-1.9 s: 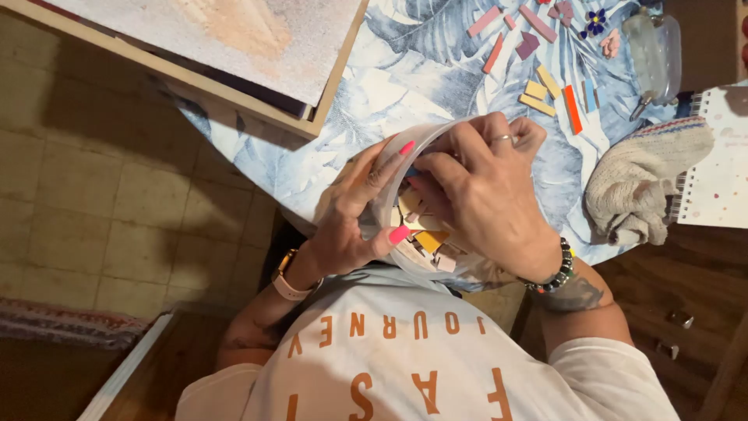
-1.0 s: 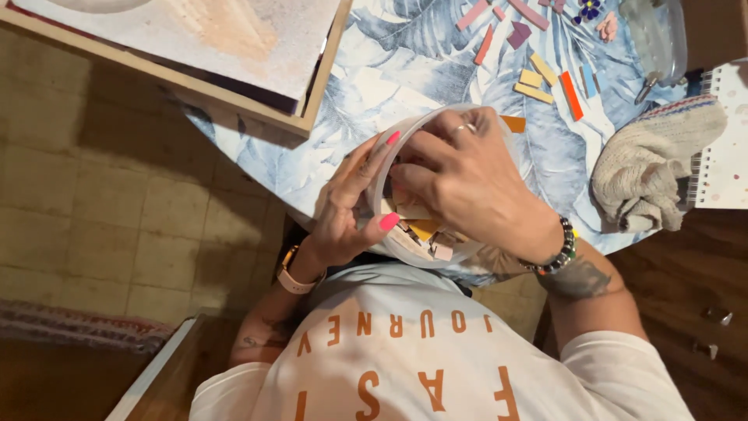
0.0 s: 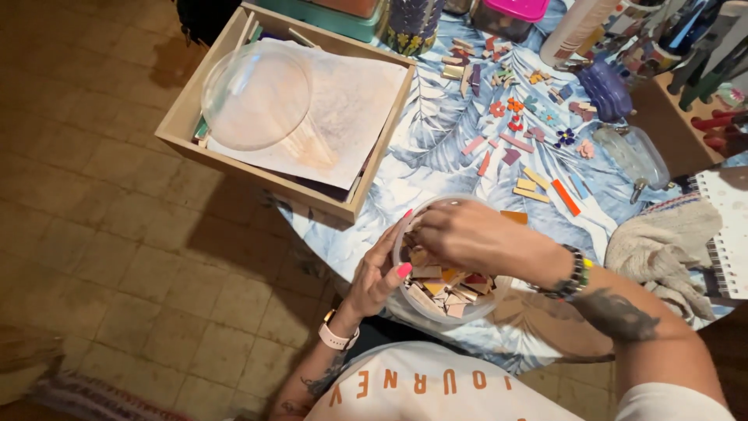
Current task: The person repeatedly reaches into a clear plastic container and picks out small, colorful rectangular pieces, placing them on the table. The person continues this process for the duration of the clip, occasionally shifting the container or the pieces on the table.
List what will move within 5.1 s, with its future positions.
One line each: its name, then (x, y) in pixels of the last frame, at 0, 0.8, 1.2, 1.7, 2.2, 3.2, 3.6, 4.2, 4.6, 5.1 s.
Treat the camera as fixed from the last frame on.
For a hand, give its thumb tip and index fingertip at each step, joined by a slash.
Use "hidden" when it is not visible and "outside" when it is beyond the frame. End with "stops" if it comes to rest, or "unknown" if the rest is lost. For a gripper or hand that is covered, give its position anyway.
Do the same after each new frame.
clear plastic container of tile pieces: (453, 260) (458, 251) (442, 258) (442, 254) (449, 253) (439, 252) stops
small blue square tile: hidden (606, 192) (595, 199) (596, 204) (591, 210) stops
left hand: (408, 269)/(410, 215) (418, 260)/(406, 213) (399, 267)/(387, 224) (407, 261)/(389, 213) (408, 263)/(398, 218) stops
right hand: (432, 249)/(434, 248) (613, 188)/(613, 181) (600, 197)/(604, 189) (604, 202)/(611, 194) (630, 189)/(629, 182) (441, 242)/(431, 219) (417, 248)/(436, 233) (488, 269)/(473, 296) (476, 271)/(472, 295) (457, 249)/(458, 248)

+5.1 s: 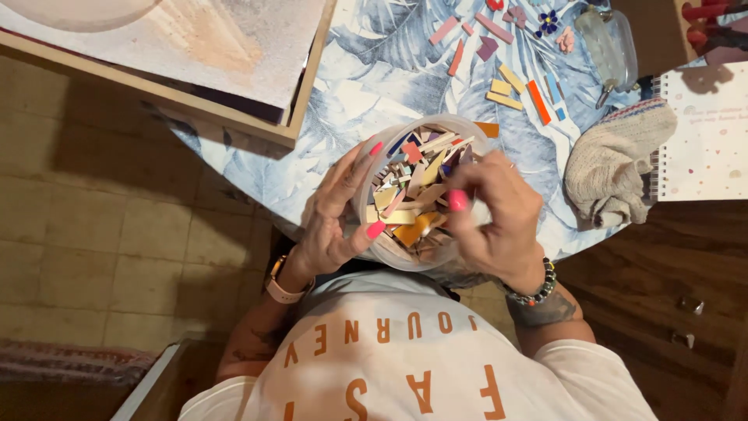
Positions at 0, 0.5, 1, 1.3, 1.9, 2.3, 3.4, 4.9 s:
left hand: (373, 235)/(372, 148) (374, 240)/(373, 155) (378, 227)/(377, 152) (375, 227)/(376, 153) (379, 222)/(379, 155) (381, 235)/(377, 156) (375, 212)/(353, 147) (373, 214)/(351, 148)
right hand: (452, 194)/(451, 190) (401, 186)/(403, 150) (414, 227)/(412, 183) (432, 169)/(428, 155) (400, 166)/(425, 152) (415, 145)/(426, 149) (553, 127)/(529, 122) (554, 129)/(528, 122)

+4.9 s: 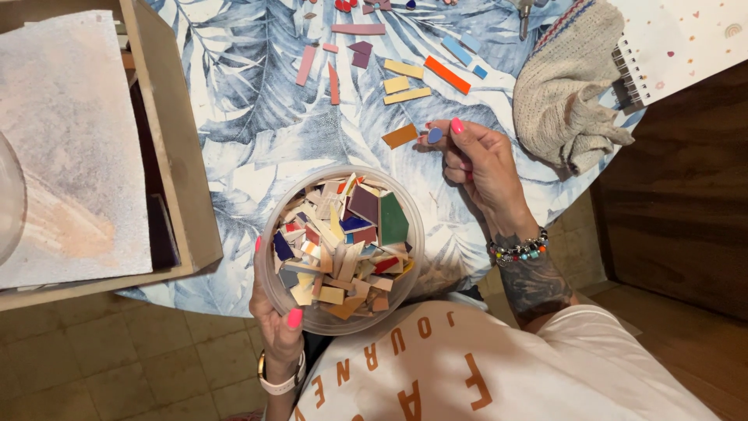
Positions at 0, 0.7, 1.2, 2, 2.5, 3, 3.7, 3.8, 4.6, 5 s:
clear plastic container of tile pieces: (341, 249) (342, 249) (335, 257) (287, 311) (291, 309) (296, 299) (302, 302) (303, 300) (296, 291) (276, 313)
blue teardrop tile: (435, 136) (435, 137) (412, 169) hidden hidden hidden hidden hidden hidden hidden
long cream tile strip: hidden hidden hidden hidden hidden (335, 224) (285, 254) (278, 266) (277, 243) (275, 283)
left hand: (300, 306)/(261, 245) (299, 307)/(260, 245) (293, 327)/(264, 243) (264, 362)/(226, 282) (270, 358)/(231, 284) (273, 354)/(237, 278) (284, 363)/(244, 279) (283, 362)/(245, 278) (288, 344)/(248, 265) (278, 364)/(239, 287)
right hand: (452, 125)/(428, 125) (452, 126)/(428, 127) (408, 180)/(416, 159) (328, 284)/(301, 261) (324, 233)/(305, 232) (355, 211)/(351, 207) (307, 268)/(310, 272) (303, 278)/(311, 283) (302, 241)/(303, 253) (301, 303)/(309, 299)

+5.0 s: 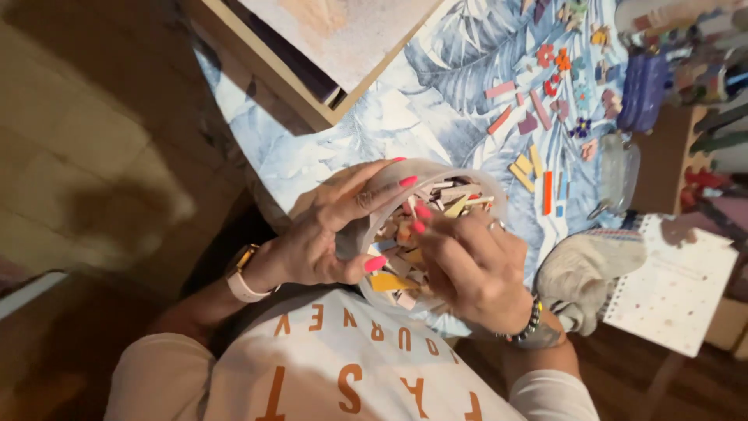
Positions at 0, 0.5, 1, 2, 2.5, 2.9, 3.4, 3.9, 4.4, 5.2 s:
clear plastic container of tile pieces: (430, 234) (417, 236) (423, 233) (429, 232) (433, 230) (431, 230) (431, 229) (431, 233) (413, 243) (414, 243)
long cream tile strip: (414, 207) (439, 190) (424, 196) (415, 209) (406, 240) (444, 195) (419, 229) hidden hidden hidden
left hand: (379, 273)/(413, 184) (356, 274)/(405, 187) (363, 267)/(409, 185) (375, 261)/(414, 183) (380, 258)/(417, 182) (372, 261)/(413, 182) stops
right hand: (425, 242)/(423, 245) (448, 197)/(453, 209) (437, 204)/(431, 212) (434, 238)/(422, 229) (426, 259)/(430, 268) (463, 224)/(462, 223) (431, 259)/(433, 257) (425, 249)/(432, 225) (407, 207)/(426, 209) (430, 205)/(429, 192)

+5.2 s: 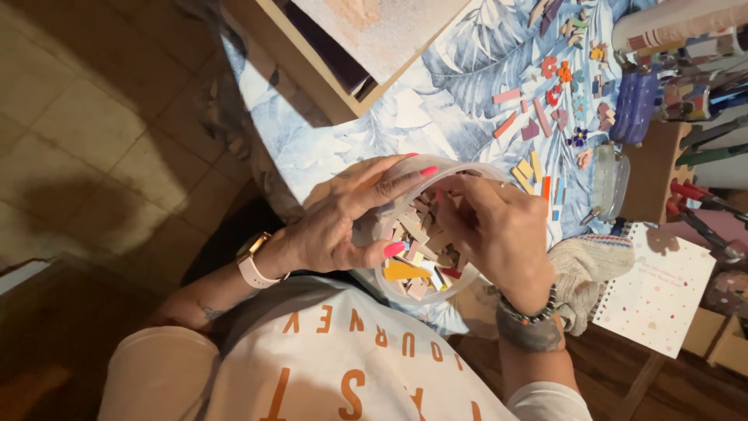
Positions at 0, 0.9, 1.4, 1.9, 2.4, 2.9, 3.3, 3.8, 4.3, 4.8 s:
clear plastic container of tile pieces: (437, 229) (466, 222) (445, 226) (449, 225) (444, 231) (426, 226) (417, 223) (424, 221) (440, 225) (463, 220)
blue teardrop tile: hidden (466, 204) (445, 209) (433, 217) (434, 219) (417, 218) (407, 217) (412, 214) (423, 217) (445, 215)
bright yellow tile strip: hidden hidden hidden hidden hidden hidden hidden (435, 192) (478, 206) (548, 219)
left hand: (396, 245)/(430, 172) (411, 247)/(439, 165) (411, 252)/(437, 170) (407, 247)/(435, 163) (400, 241)/(429, 168) (389, 240)/(420, 167) (376, 240)/(414, 166) (382, 238)/(418, 163) (392, 241)/(421, 167) (416, 236)/(431, 162)
right hand: (446, 196)/(446, 184) (526, 216)/(535, 210) (498, 253)/(480, 267) (511, 202)/(518, 219) (486, 192)/(482, 159) (492, 188)/(478, 173) (479, 189)/(466, 181) (461, 216)/(456, 187) (502, 211)/(507, 210) (554, 233)/(553, 240)

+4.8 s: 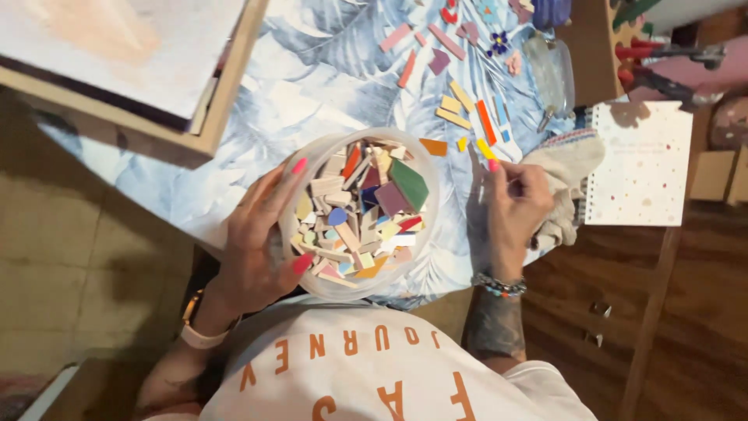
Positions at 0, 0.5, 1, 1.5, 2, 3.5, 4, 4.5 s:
clear plastic container of tile pieces: (359, 213) (366, 207) (355, 223) (324, 247) (316, 246) (319, 243) (323, 240) (325, 241)
bright yellow tile strip: (485, 150) (474, 147) (463, 156) (463, 156) (463, 156) (463, 156) (463, 156) hidden
left hand: (311, 255)/(301, 166) (311, 262)/(296, 160) (296, 270)/(299, 171) (281, 287)/(279, 182) (285, 279)/(277, 182) (278, 285)/(276, 184) (285, 277)/(274, 187) (284, 277)/(278, 185)
right hand: (496, 162)/(498, 169) (467, 165)/(479, 165) (487, 163)/(491, 158) (315, 219)/(314, 204) (301, 217)/(308, 202) (312, 216)/(322, 196) (308, 267)/(302, 237) (348, 202)/(349, 171)

